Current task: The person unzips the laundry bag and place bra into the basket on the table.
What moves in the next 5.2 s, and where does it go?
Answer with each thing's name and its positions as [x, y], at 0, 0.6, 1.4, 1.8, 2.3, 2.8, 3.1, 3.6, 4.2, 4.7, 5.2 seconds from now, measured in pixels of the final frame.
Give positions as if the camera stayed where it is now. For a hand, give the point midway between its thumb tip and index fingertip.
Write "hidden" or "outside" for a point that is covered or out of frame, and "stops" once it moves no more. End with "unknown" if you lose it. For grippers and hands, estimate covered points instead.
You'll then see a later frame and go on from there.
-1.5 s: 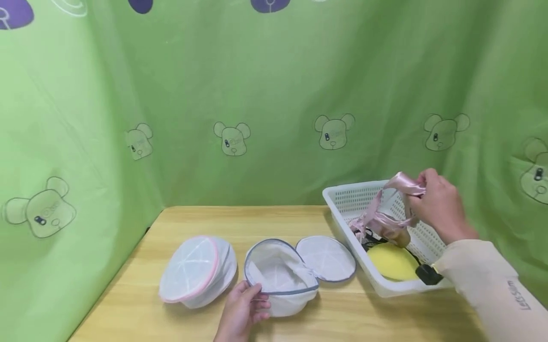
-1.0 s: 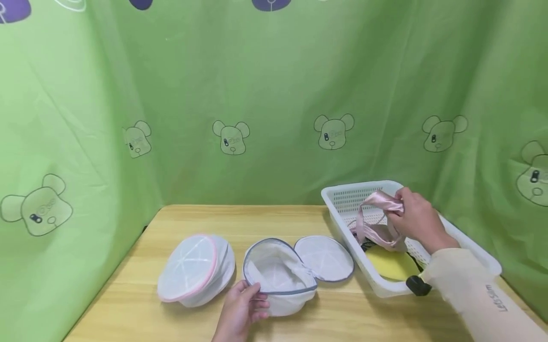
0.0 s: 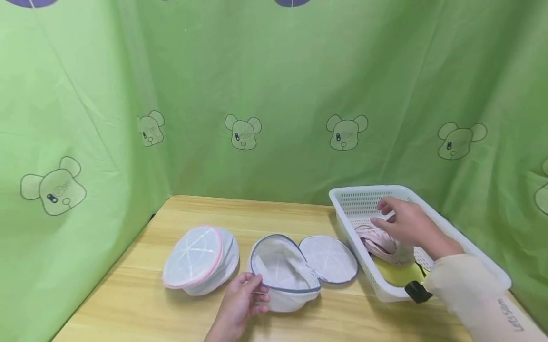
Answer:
white mesh laundry bag with blue-gray zipper: [285, 274] [284, 276] [284, 276] [281, 275] [281, 272] [278, 267] [280, 265] [281, 258] [281, 242] [280, 239] [275, 226]
white mesh laundry bag with pink zipper: [200, 259] [200, 259] [200, 258] [203, 257] [207, 258] [208, 260] [210, 260] [210, 260] [220, 270] [230, 274] [252, 284]
left hand: [275, 275] [240, 267] [209, 263] [219, 259] [229, 258] [233, 258] [236, 259] [236, 262] [237, 267] [236, 273] [246, 275]
right hand: [386, 215] [358, 204] [315, 233] [306, 288] [314, 277] [310, 274] [300, 302] [300, 297] [307, 268] [303, 260] [293, 244]

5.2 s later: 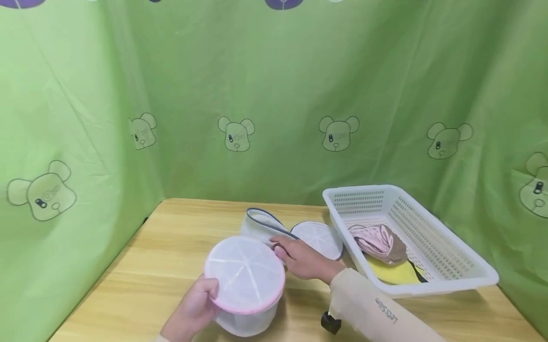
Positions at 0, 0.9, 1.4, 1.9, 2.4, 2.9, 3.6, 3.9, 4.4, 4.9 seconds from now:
white mesh laundry bag with pink zipper: [245, 284] [252, 286] [251, 279] [247, 276] [243, 275] [238, 272] [234, 271] [236, 271] [235, 272] [233, 275]
left hand: [239, 276] [240, 265] [262, 289] [292, 297] [277, 272] [263, 266] [257, 269] [258, 268] [269, 271] [275, 265]
right hand: [286, 244] [285, 237] [291, 239] [289, 234] [280, 251] [276, 255] [279, 255] [279, 257] [279, 255] [277, 262]

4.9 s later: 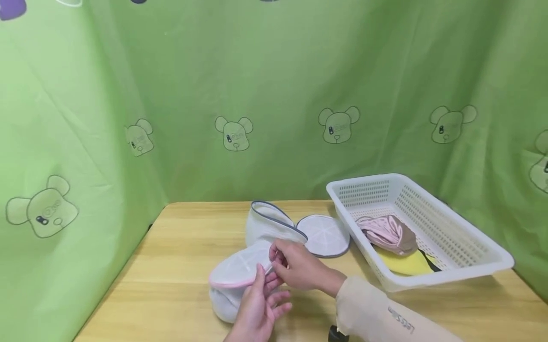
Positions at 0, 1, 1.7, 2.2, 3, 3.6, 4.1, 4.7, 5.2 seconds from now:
left hand: [284, 265] [283, 268] [283, 271] [282, 271] [278, 273] [278, 272] [275, 272] [270, 271] [269, 272]
right hand: [285, 262] [289, 266] [294, 264] [297, 261] [301, 258] [302, 258] [305, 257] stops

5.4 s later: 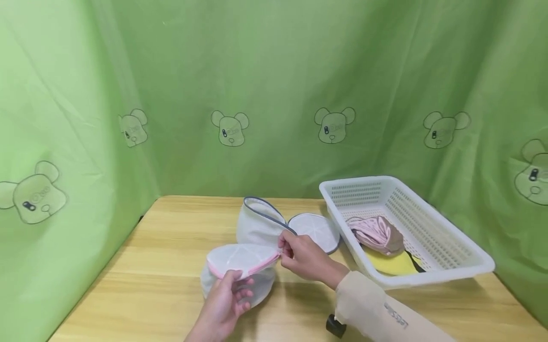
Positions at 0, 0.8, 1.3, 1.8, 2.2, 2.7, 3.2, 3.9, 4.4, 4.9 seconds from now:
left hand: [256, 268] [255, 268] [267, 265] [279, 265] [278, 264] [279, 267] [279, 269] [278, 271] [277, 272] [273, 273]
right hand: [296, 251] [298, 250] [293, 251] [290, 256] [288, 261] [288, 262] [289, 262] [292, 259] [294, 257] [297, 253]

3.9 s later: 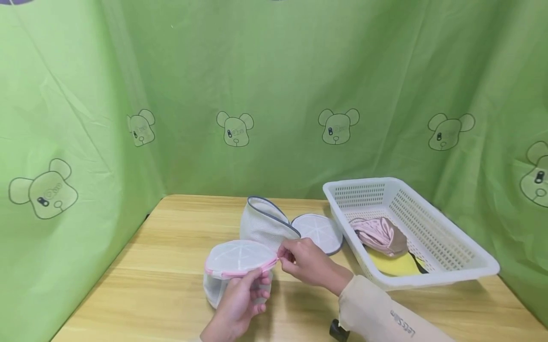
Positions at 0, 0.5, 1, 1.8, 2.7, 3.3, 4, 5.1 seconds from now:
right hand: [295, 258] [297, 256] [300, 252] [303, 246] [301, 249] [295, 258] [294, 260] [300, 256]

